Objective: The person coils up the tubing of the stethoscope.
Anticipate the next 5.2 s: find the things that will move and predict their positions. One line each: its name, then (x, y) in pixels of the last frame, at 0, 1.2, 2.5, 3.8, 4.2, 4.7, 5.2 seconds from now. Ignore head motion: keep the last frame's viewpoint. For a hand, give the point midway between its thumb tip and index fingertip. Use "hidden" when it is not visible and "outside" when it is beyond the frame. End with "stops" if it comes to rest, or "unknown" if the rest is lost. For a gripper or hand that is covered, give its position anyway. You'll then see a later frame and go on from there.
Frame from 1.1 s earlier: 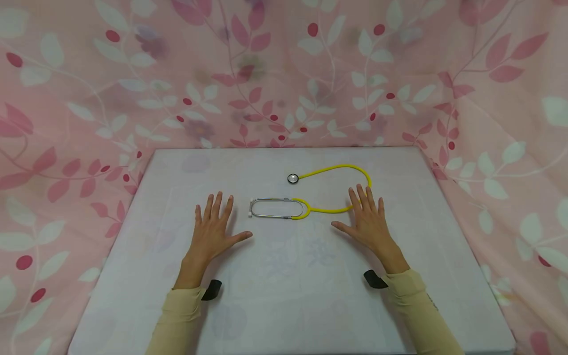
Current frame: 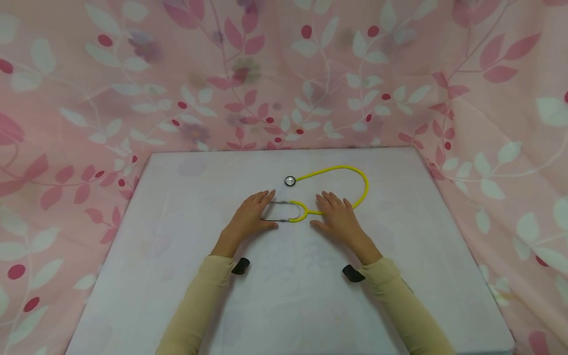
yellow stethoscope: (306, 209) (307, 208) (303, 209) (298, 198) (292, 199) (291, 215) (290, 217)
left hand: (274, 209) (272, 211) (282, 222) (275, 207) (269, 210) (276, 220) (280, 225)
right hand: (313, 210) (321, 211) (293, 198) (288, 224) (300, 234) (291, 219) (292, 195)

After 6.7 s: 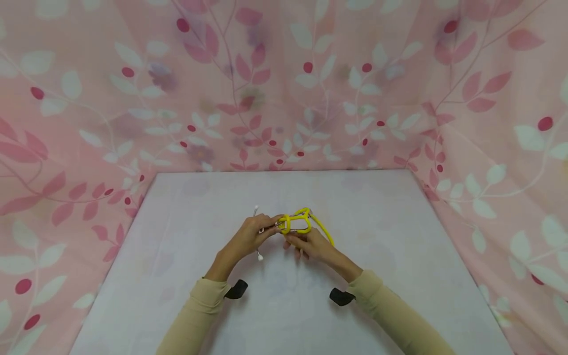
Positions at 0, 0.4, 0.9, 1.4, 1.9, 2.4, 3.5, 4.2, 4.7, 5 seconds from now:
yellow stethoscope: (291, 220) (286, 220) (284, 223) (291, 234) (293, 235) (294, 232) (289, 221) (286, 222) (292, 232) (295, 236)
left hand: (280, 226) (275, 225) (275, 227) (278, 236) (282, 241) (283, 237) (278, 225) (277, 226) (280, 234) (284, 239)
right hand: (283, 237) (285, 246) (295, 243) (296, 230) (297, 222) (296, 218) (288, 240) (301, 246) (304, 229) (304, 222)

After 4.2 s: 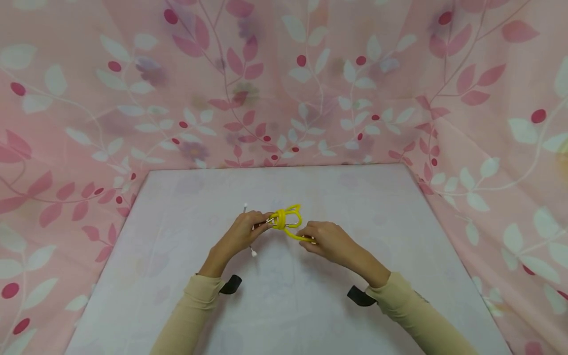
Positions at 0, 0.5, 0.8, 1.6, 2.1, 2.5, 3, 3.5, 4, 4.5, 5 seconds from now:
yellow stethoscope: (281, 219) (288, 229) (291, 233) (294, 232) (292, 219) (280, 207) (279, 212) (282, 217) (287, 217) stops
left hand: (273, 224) (276, 232) (279, 236) (283, 235) (280, 224) (269, 214) (268, 217) (271, 222) (276, 223) stops
right hand: (297, 243) (300, 226) (300, 219) (296, 217) (289, 224) (282, 228) (290, 233) (297, 230) (302, 216) stops

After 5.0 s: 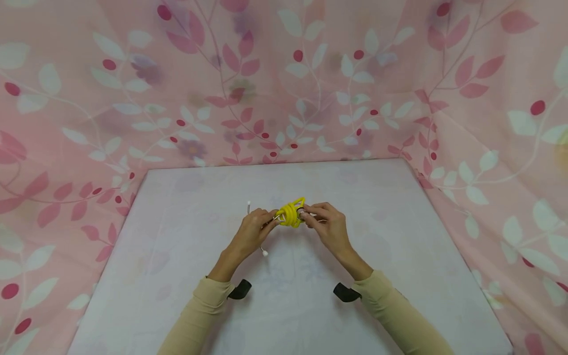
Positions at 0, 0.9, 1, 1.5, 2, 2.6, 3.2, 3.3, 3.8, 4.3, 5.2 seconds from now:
right hand: (303, 213) (305, 219) (304, 219) (304, 219) (303, 220) (305, 226) (305, 221) (305, 222) (299, 220) stops

